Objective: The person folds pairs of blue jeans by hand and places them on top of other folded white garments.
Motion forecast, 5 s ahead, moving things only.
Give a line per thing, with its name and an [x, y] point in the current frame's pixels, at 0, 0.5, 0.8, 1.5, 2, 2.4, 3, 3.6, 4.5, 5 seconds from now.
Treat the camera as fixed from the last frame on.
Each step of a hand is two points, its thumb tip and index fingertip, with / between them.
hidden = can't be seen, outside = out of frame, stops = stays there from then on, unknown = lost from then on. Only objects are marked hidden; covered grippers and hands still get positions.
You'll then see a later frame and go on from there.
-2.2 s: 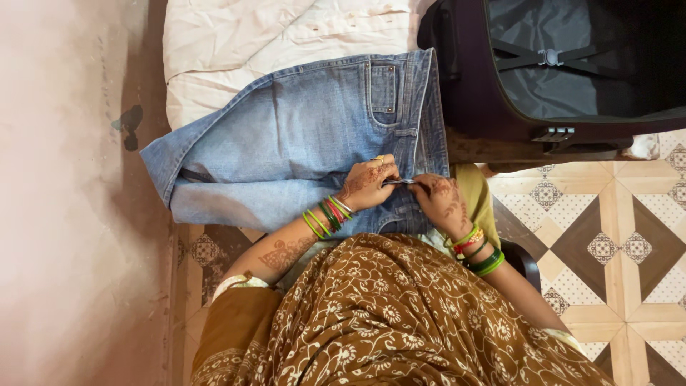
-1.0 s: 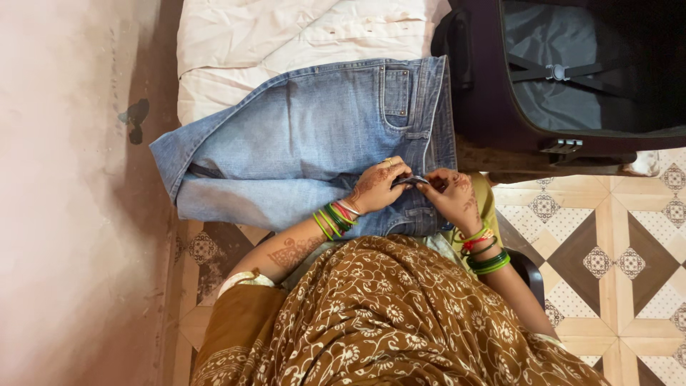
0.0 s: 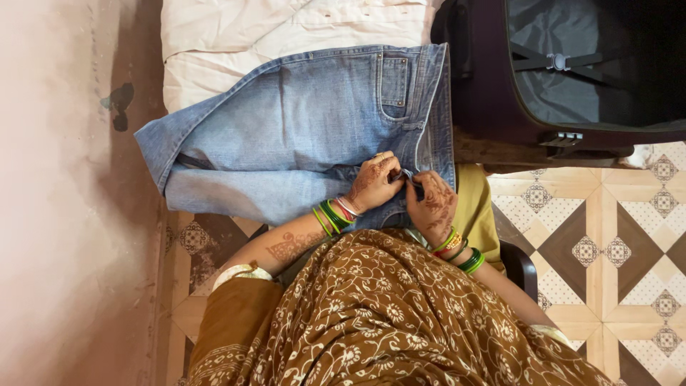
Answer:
right hand: [409, 181]/[414, 181] [410, 175]/[421, 172] [408, 175]/[419, 171] [412, 178]/[419, 173] [411, 177]/[416, 172] [405, 178]/[416, 171] [409, 177]/[417, 171] [412, 180]/[417, 167] [420, 176]/[421, 168] [420, 177]/[423, 164]

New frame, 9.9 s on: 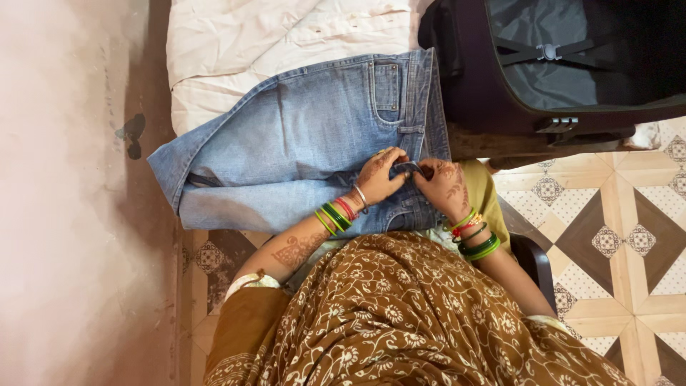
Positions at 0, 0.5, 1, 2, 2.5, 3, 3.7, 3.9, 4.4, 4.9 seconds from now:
right hand: [415, 173]/[417, 168] [412, 174]/[411, 162] [419, 172]/[428, 157] [416, 174]/[427, 156] [414, 178]/[428, 167] [412, 179]/[413, 178] [408, 178]/[415, 176] [406, 177]/[416, 180] [408, 175]/[414, 179] [407, 180]/[414, 172]

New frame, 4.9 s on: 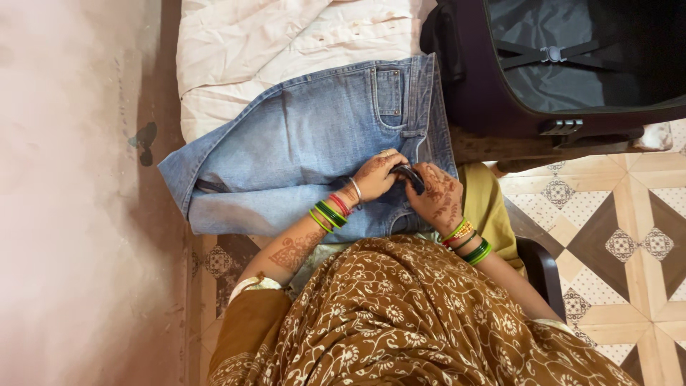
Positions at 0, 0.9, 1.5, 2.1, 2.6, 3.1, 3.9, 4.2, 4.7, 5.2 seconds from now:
blue jeans: [324, 151] [322, 149] [324, 149] [324, 151] [321, 151] [320, 151] [320, 163] [319, 167] [314, 169] [310, 164]
left hand: [400, 170]/[405, 162] [393, 171]/[400, 166] [398, 172]/[403, 163] [401, 173]/[404, 167] [404, 166]/[401, 167] [400, 161]/[400, 164] [310, 124]/[305, 117] [222, 143]/[195, 131] [208, 152]/[204, 142] [186, 150]/[139, 142]
right hand: [407, 180]/[413, 172] [410, 180]/[412, 172] [410, 180]/[415, 168] [409, 184]/[415, 163] [407, 184]/[412, 164] [405, 184]/[410, 179] [402, 181]/[418, 148] [405, 178]/[436, 137] [394, 194]/[395, 146] [399, 190]/[398, 147]

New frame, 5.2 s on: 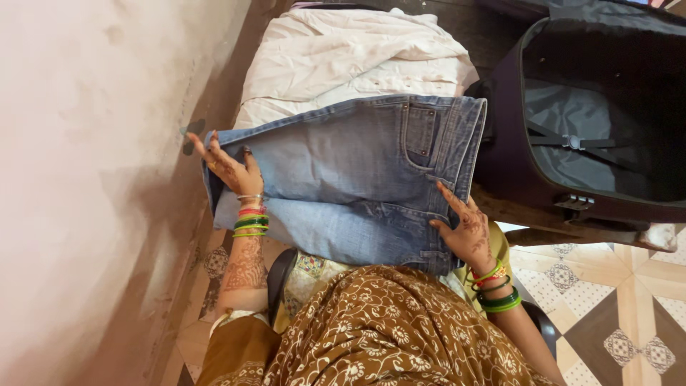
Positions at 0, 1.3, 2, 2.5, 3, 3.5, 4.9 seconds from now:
blue jeans: [354, 182] [342, 143] [353, 147] [354, 157] [357, 156] [356, 160] [318, 68]
left hand: [246, 147]/[212, 131] [166, 114]/[84, 131] [286, 215]/[277, 203] [286, 218]/[277, 216] [272, 212]/[268, 213] [269, 221]/[265, 205] [160, 72]/[153, 78]
right hand: [430, 224]/[439, 184] [441, 153]/[449, 125] [440, 169]/[461, 139] [432, 196]/[440, 160] [430, 187]/[438, 153] [427, 182]/[429, 155] [423, 6]/outside

